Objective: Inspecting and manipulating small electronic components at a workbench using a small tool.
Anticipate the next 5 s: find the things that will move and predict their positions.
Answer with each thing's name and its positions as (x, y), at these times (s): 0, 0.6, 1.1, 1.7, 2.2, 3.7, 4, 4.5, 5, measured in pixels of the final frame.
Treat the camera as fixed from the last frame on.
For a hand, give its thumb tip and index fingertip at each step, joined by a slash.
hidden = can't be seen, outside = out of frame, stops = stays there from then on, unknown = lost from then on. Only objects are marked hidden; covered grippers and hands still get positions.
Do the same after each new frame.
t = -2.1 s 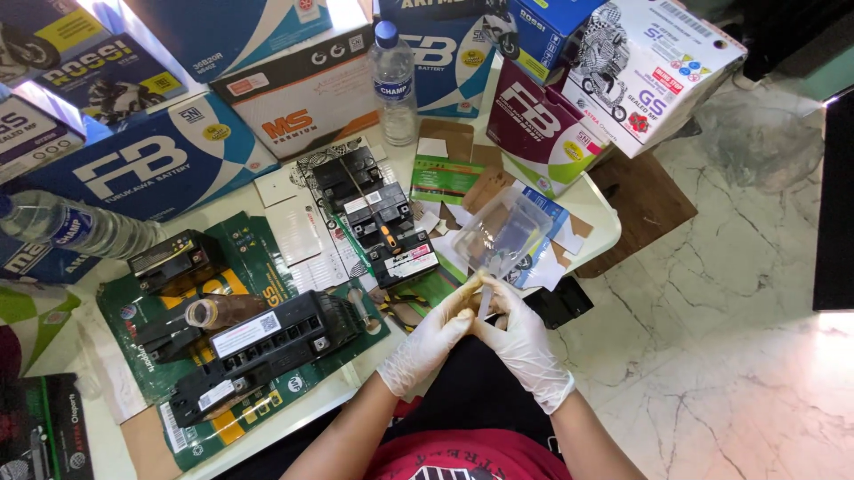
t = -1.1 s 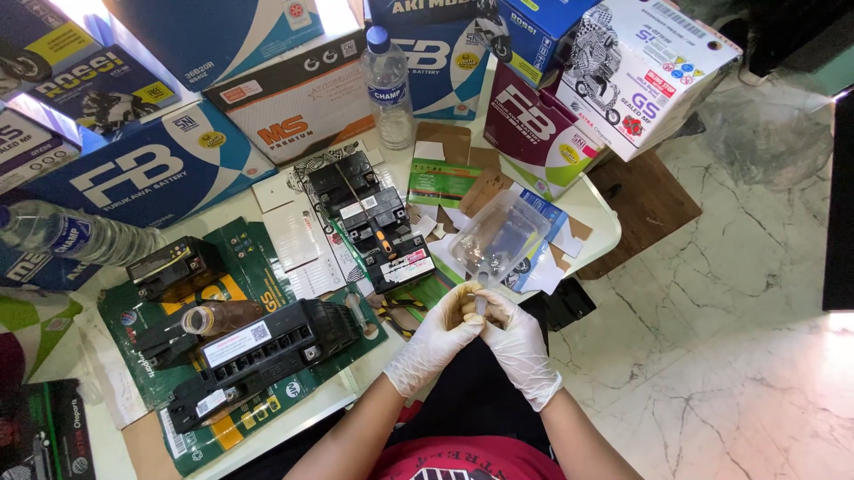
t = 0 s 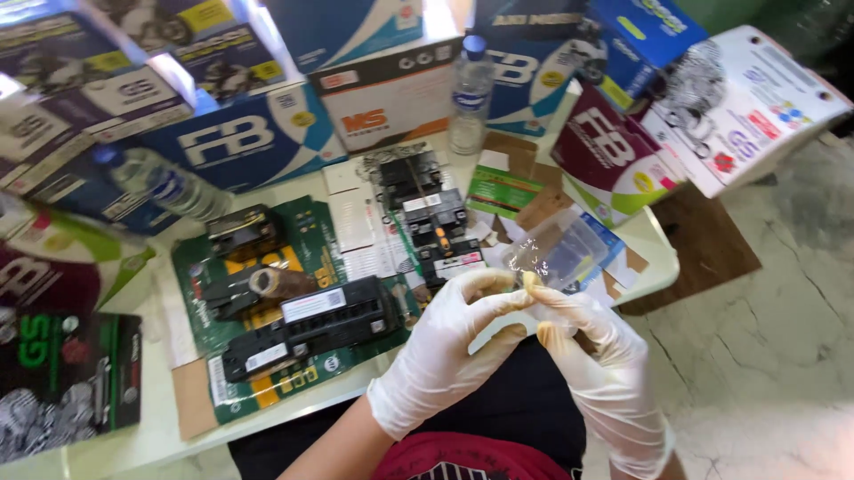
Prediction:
clear plastic syringe: (536, 301) (358, 258) (347, 260) (338, 270) (335, 271) (321, 301) stops
left hand: (521, 327)/(528, 294) (356, 295)/(357, 266) (350, 294)/(351, 266) (341, 299)/(343, 274) (340, 300)/(340, 274) (338, 318)/(343, 293) (342, 317)/(339, 321) (342, 317)/(341, 314) (343, 318)/(345, 311)
right hand: (542, 325)/(532, 289) (346, 271)/(327, 244) (335, 271)/(323, 263) (320, 274)/(301, 250) (319, 273)/(299, 251) (308, 309)/(286, 291) stops

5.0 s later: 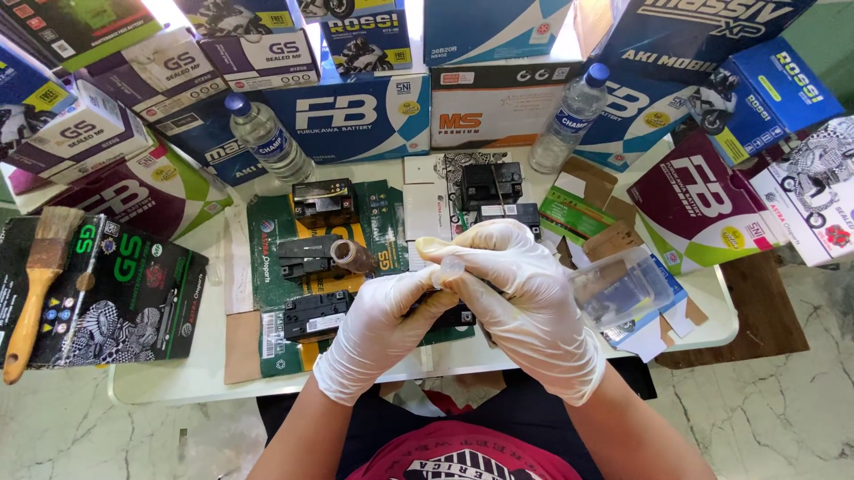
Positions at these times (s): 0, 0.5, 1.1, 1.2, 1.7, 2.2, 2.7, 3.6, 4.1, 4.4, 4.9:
clear plastic syringe: (448, 271) (499, 321) (650, 382) (629, 353) (594, 332) (609, 330) (661, 307) (508, 304) (452, 274) (439, 273) (437, 272)
left hand: (453, 293)/(454, 287) (481, 321)/(494, 290) (621, 342)/(641, 323) (604, 330)/(629, 308) (588, 335)/(591, 311) (600, 348)/(601, 313) (557, 385)/(583, 355) (382, 281)/(397, 260) (440, 296)/(451, 274) (437, 299)/(448, 284) (436, 297)/(446, 275)
right hand: (450, 277)/(432, 248) (543, 370)/(535, 253) (670, 416)/(630, 338) (638, 389)/(625, 332) (574, 341)/(591, 316) (591, 334)/(608, 319) (724, 332)/(707, 312) (543, 303)/(525, 283) (446, 273)/(434, 236) (435, 276)/(418, 247) (431, 278)/(412, 247)

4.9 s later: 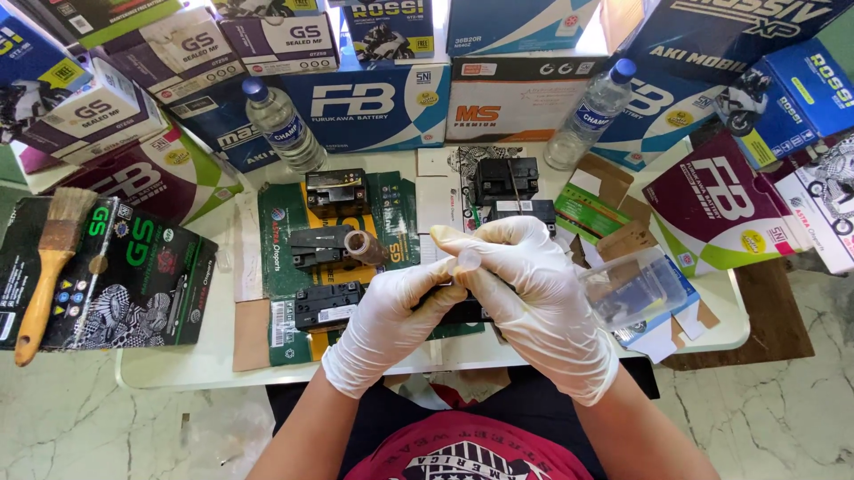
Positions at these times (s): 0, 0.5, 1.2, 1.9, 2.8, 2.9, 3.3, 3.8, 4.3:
left hand: (462, 289)/(472, 267) (461, 290)/(470, 265) (459, 292)/(469, 271) (460, 294)/(469, 274) (467, 277)/(470, 249) (469, 278)/(471, 253) (473, 281)/(474, 257) (473, 282)/(474, 267) (473, 283)/(471, 271)

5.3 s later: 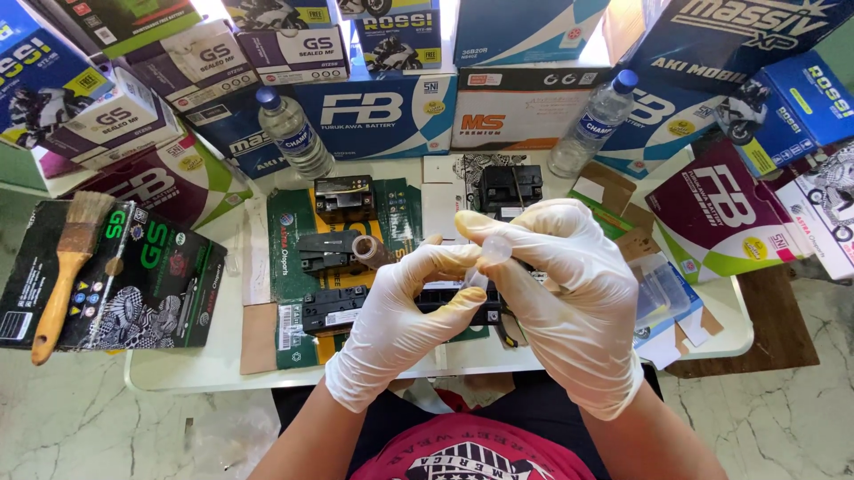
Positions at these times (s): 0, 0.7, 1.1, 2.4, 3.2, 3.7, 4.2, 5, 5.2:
clear plastic syringe: (486, 264) (549, 324) (680, 432) (616, 356) (609, 352) (607, 345) (602, 340) (654, 364) (614, 345)
left hand: (480, 292)/(482, 265) (528, 325)/(535, 301) (657, 389)/(678, 376) (621, 379)/(623, 335) (615, 371)/(616, 336) (618, 364)/(609, 338) (605, 358)/(592, 344) (631, 364)/(642, 341) (587, 351)/(591, 327)
right hand: (483, 255)/(482, 222) (621, 414)/(615, 256) outside/(665, 325) (603, 371)/(613, 337) (594, 363)/(606, 336) (593, 357)/(606, 332) (594, 353)/(601, 339) (656, 376)/(659, 339) (626, 351)/(617, 301)

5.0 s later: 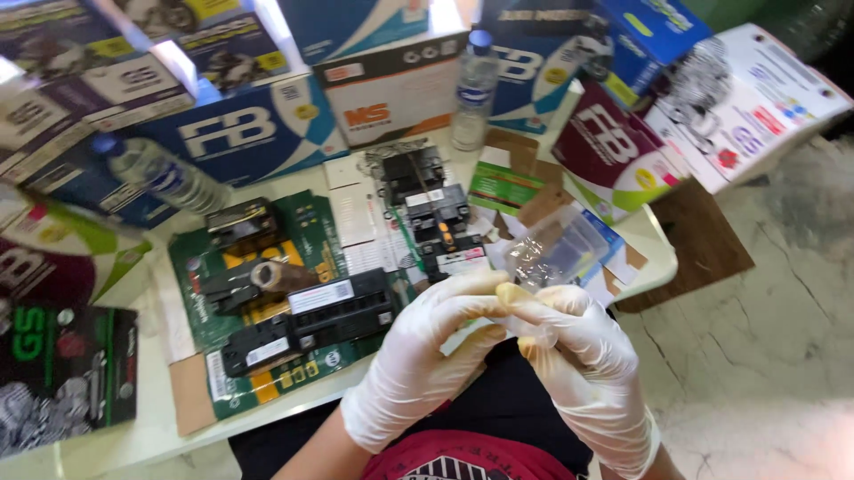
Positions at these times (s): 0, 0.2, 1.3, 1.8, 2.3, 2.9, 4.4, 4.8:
clear plastic syringe: (518, 325) (462, 320) (332, 270) (328, 279) (319, 287) stops
left hand: (499, 331)/(502, 306) (447, 332)/(445, 308) (336, 295)/(338, 274) (337, 305)/(335, 282) (337, 307)/(343, 296) (335, 308)/(341, 300) (338, 311)/(345, 293) (339, 312)/(345, 292)
right hand: (523, 336)/(515, 300) (466, 325)/(448, 277) (320, 275)/(301, 245) (310, 284)/(292, 267) (301, 298)/(281, 272) (293, 306)/(277, 279) (291, 302)/(273, 274) (296, 300)/(278, 266)

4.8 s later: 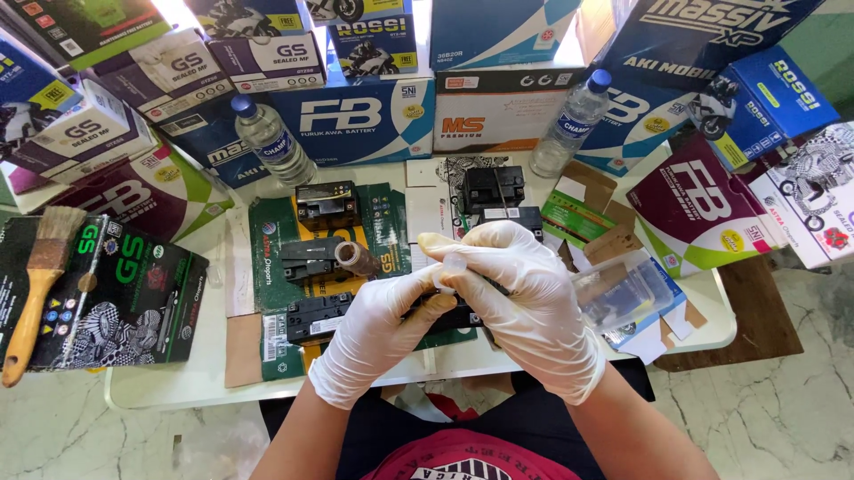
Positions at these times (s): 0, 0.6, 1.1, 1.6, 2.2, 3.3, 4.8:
clear plastic syringe: (450, 268) (452, 266) (449, 268) (446, 273) (454, 275) (610, 387) (591, 348)
left hand: (451, 296)/(457, 279) (443, 297)/(453, 262) (452, 289)/(456, 252) (455, 285)/(460, 264) (460, 292)/(460, 277) (614, 358)/(637, 367) (602, 369)/(600, 329)
right hand: (447, 275)/(434, 240) (446, 272)/(436, 245) (451, 265)/(430, 239) (447, 279)/(432, 263) (453, 270)/(435, 258) (615, 428)/(624, 327) (579, 364)/(591, 327)

